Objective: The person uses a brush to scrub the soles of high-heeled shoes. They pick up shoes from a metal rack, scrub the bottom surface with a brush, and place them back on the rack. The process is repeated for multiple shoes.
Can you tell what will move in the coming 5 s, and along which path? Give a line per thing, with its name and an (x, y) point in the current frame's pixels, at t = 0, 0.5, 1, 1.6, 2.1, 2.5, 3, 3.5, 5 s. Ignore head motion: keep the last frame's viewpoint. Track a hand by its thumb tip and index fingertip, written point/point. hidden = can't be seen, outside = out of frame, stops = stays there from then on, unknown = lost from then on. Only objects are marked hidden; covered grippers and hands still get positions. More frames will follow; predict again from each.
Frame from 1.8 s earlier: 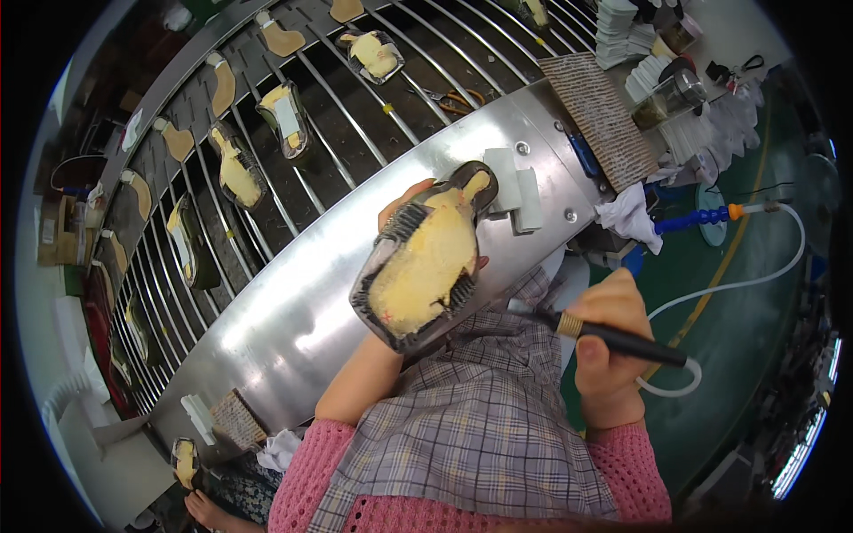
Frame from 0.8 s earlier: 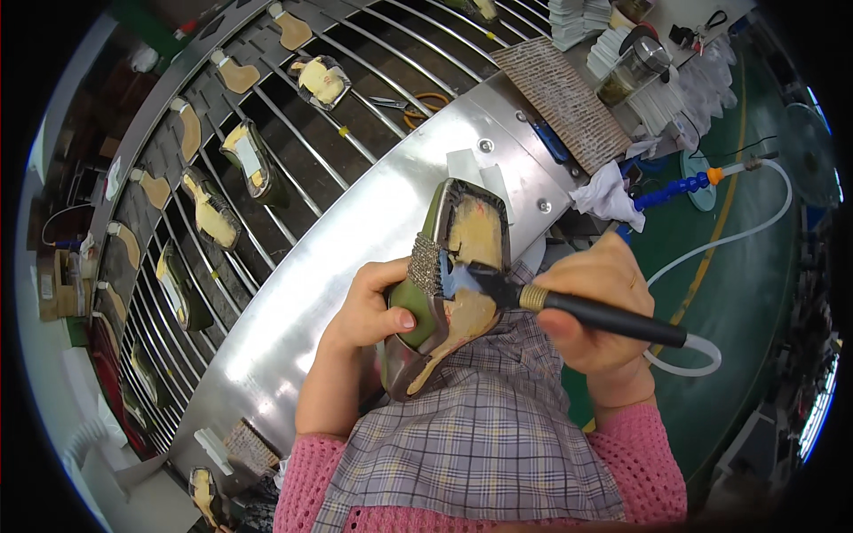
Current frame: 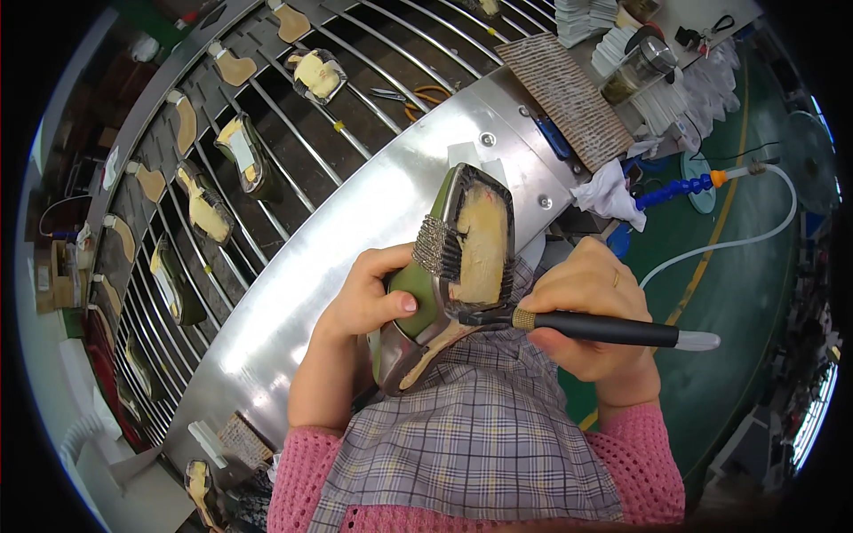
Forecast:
green high-heeled shoe: (446, 277) (455, 273) (461, 253) (469, 241) (474, 238) (477, 240) (488, 247) (501, 248) (499, 243)
black-handled brush with hose: (570, 324) (588, 297) (586, 311) (559, 325) (557, 349) (565, 319) (564, 309) (541, 277) (652, 199)
left hand: (418, 308)/(438, 267) (437, 299)/(441, 268) (442, 259)/(456, 242) (429, 205)/(460, 209) (426, 195)/(459, 202) (435, 194)/(466, 202) (453, 194)/(481, 198) (489, 208)/(512, 226) (452, 198)/(490, 205)
right hand: (519, 328)/(534, 299) (535, 316)/(563, 276) (538, 319)/(562, 287) (521, 326)/(540, 294) (517, 356)/(528, 329) (519, 330)/(540, 297) (528, 334)/(532, 312) (539, 303)/(543, 289) (625, 202)/(631, 191)

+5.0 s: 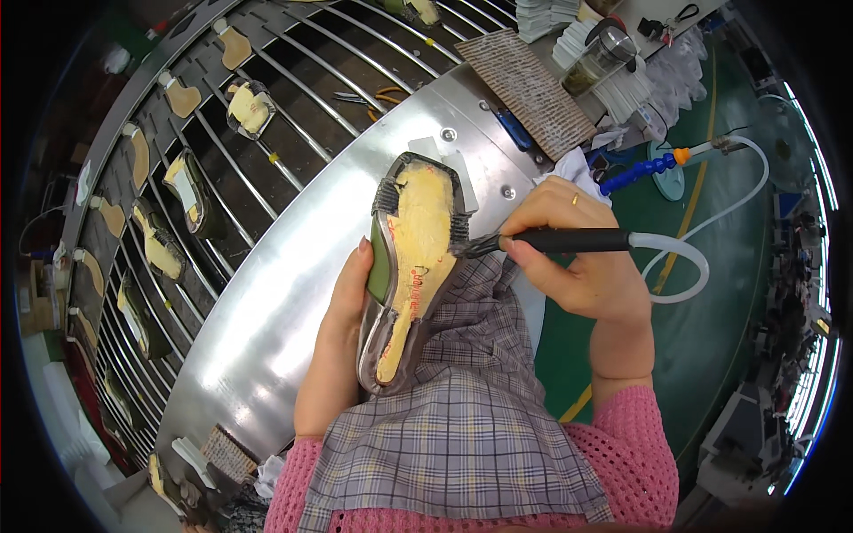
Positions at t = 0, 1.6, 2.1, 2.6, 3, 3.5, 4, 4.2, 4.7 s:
green high-heeled shoe: (412, 270) (411, 239) (417, 237) (324, 84) (335, 37) stops
black-handled brush with hose: (544, 241) (491, 234) (515, 217) (575, 187) (560, 167) (526, 151) (514, 163) (512, 148) (538, 148)
single white strip: hidden (434, 266) (438, 265) (327, 73) (346, 39) stops
stack of white strips: (424, 148) (424, 148) (424, 148) (424, 148) (424, 148) (424, 148) (449, 146) (446, 146) (459, 142)
stack of white strips: (460, 180) (460, 180) (460, 180) (460, 180) (460, 180) (460, 180) (460, 180) (478, 162) (502, 150)
left hand: (359, 235)/(403, 233) (352, 219)/(400, 201) (362, 215)/(404, 199) (275, 74)/(307, 57) (302, 36)/(287, 45) (424, 37)/(410, 13) (442, 143)/(431, 111) (453, 162)/(423, 134) (461, 157)/(442, 132)
right hand: (511, 247)/(518, 234) (466, 236)/(467, 243) (471, 218)/(488, 212) (561, 178)/(554, 184) (543, 161)/(543, 163) (513, 145)/(511, 147) (485, 170)/(503, 149) (483, 158)/(504, 140) (502, 149)/(521, 139)

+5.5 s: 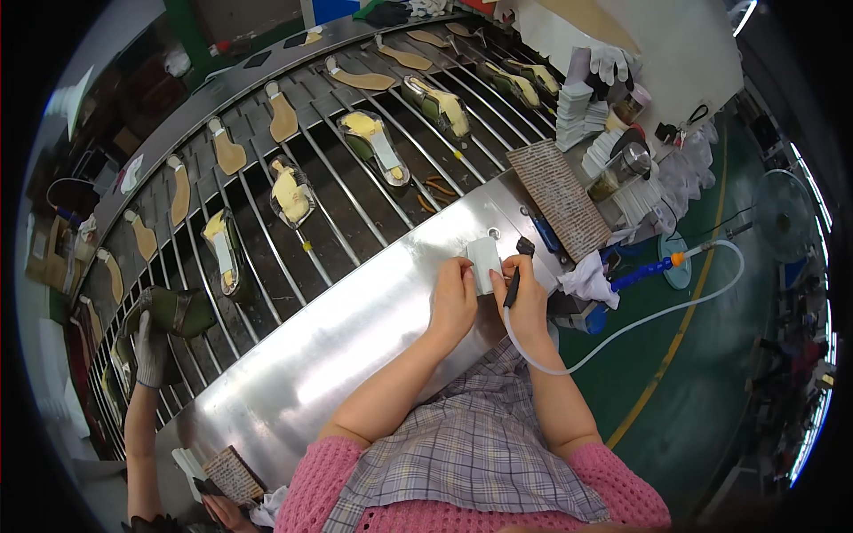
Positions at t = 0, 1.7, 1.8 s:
black-handled brush with hose: (517, 273) (526, 250) (527, 250)
stack of white strips: (489, 270) (481, 255) (481, 255)
left hand: (466, 271)/(466, 263) (384, 176)/(374, 153) (384, 176)/(373, 152)
right hand: (496, 273)/(509, 267) (523, 239)/(517, 239) (522, 238)/(516, 238)

